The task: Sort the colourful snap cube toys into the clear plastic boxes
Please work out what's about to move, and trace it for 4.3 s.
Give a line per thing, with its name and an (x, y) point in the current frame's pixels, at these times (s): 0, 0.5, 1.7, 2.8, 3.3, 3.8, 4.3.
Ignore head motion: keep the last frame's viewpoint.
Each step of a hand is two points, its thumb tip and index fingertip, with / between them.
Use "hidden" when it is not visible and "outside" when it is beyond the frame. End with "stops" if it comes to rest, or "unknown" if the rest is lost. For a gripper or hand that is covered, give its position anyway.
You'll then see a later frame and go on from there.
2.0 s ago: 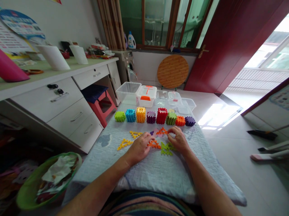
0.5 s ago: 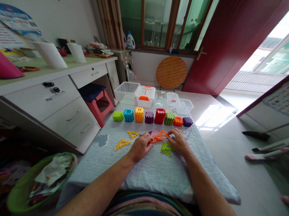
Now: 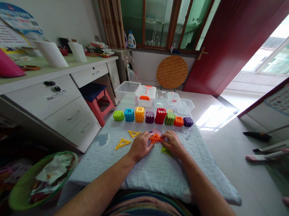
orange triangle snap piece: (155, 139) (155, 140) (156, 140) (180, 118) stops
orange triangle snap piece: (156, 137) (156, 138) (157, 138) (180, 116) stops
left hand: (153, 143)/(154, 136) (152, 143)/(152, 141) (151, 143)/(151, 143) (150, 142)/(153, 139) stops
right hand: (161, 140)/(160, 140) (162, 140)/(160, 139) (161, 141)/(160, 140) (184, 121)/(183, 122) stops

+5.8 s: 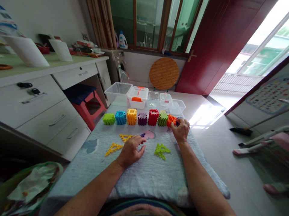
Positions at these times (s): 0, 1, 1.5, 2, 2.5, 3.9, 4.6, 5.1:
lime green triangle snap piece: (162, 149) (162, 149) (162, 149) (162, 149) (160, 141) (163, 136) (166, 135) (167, 136)
right hand: (173, 122)/(176, 121) (170, 122)/(175, 118) (172, 125)/(176, 119) (167, 136)/(167, 136) (164, 142)/(159, 139) (167, 135)/(165, 135) (169, 138)/(164, 132) (170, 138)/(164, 131)

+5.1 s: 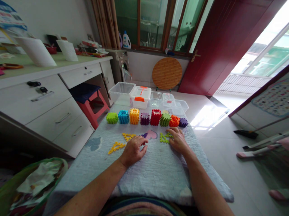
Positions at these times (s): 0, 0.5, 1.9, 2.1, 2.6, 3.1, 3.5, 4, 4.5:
lime green triangle snap piece: (169, 136) (172, 136) (165, 137) (165, 138) (164, 137) (155, 146) (153, 149) stops
lime green triangle snap piece: (164, 139) (164, 139) (164, 139) (164, 139) (164, 138) (155, 148) stops
right hand: (173, 139)/(166, 132) (175, 137)/(171, 137) (171, 140)/(173, 140) (171, 142)/(173, 143) (170, 143)/(171, 143) (165, 147)/(163, 146) (163, 148)/(159, 147) (162, 148)/(159, 148) (164, 144)/(161, 144)

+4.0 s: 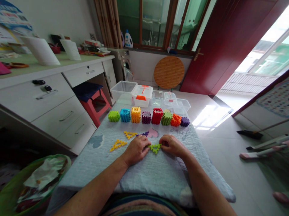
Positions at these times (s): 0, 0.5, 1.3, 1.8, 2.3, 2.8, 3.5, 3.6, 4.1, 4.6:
lime green triangle snap piece: (155, 148) (155, 147) (114, 111) stops
lime green triangle snap piece: (155, 149) (155, 148) (114, 113) stops
yellow triangle snap piece: (118, 145) (118, 145) (118, 145) (118, 145) (118, 145) (120, 141) (123, 142) (122, 142) (123, 144) (127, 137)
left hand: (149, 148)/(151, 146) (148, 148)/(150, 148) (108, 114)/(108, 113) (109, 115)/(109, 114) (110, 118)/(110, 116) (124, 143)/(126, 136) (119, 146)/(124, 139) (118, 145)/(122, 135) (114, 144)/(121, 143) (120, 135)/(124, 135)

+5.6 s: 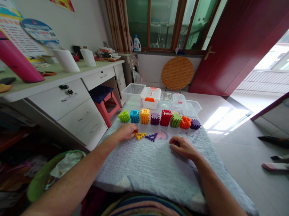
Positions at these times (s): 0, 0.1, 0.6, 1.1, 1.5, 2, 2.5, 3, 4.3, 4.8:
yellow triangle snap piece: (140, 136) (140, 136) (139, 131) (146, 109) stops
yellow triangle snap piece: (140, 137) (140, 137) (139, 132) (146, 110) stops
purple triangle snap piece: (152, 137) (152, 137) (152, 137) (152, 137) (152, 137) (152, 137) (152, 138) (164, 136) (164, 137) (197, 120)
left hand: (134, 134)/(137, 134) (134, 134)/(137, 135) (132, 133)/(135, 133) (141, 114)/(141, 113) (140, 112)/(140, 111) (145, 116)/(144, 112) (146, 139)/(147, 140) (166, 143)/(164, 142) (155, 137)/(156, 137) (154, 137)/(156, 138)
right hand: (173, 147)/(171, 146) (173, 147)/(171, 146) (173, 147)/(171, 147) (173, 147)/(171, 146) (173, 147)/(171, 146) (173, 146)/(171, 146) (173, 147)/(171, 146) (174, 144)/(172, 145) (169, 142)/(169, 142) (199, 126)/(200, 128)

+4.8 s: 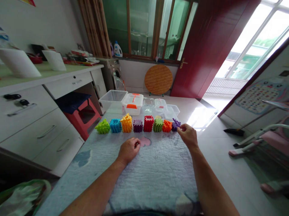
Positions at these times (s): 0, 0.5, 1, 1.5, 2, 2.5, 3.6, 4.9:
small clear plastic box: (171, 112) (171, 112) (171, 112) (171, 112) (171, 112) (171, 110) (156, 139) (156, 143)
left hand: (138, 145)/(140, 146) (138, 145)/(140, 146) (138, 145)/(140, 145) (139, 144)/(141, 145) (139, 144)/(141, 145) (140, 143)/(141, 145) (138, 146)/(142, 134) (151, 157)/(148, 132)
right hand: (178, 128)/(179, 130) (177, 127)/(178, 128) (183, 130)/(181, 128) (183, 129)/(181, 127) (180, 120)/(177, 117) (172, 114)/(168, 112) (154, 149)/(153, 151) (176, 132)/(173, 116)

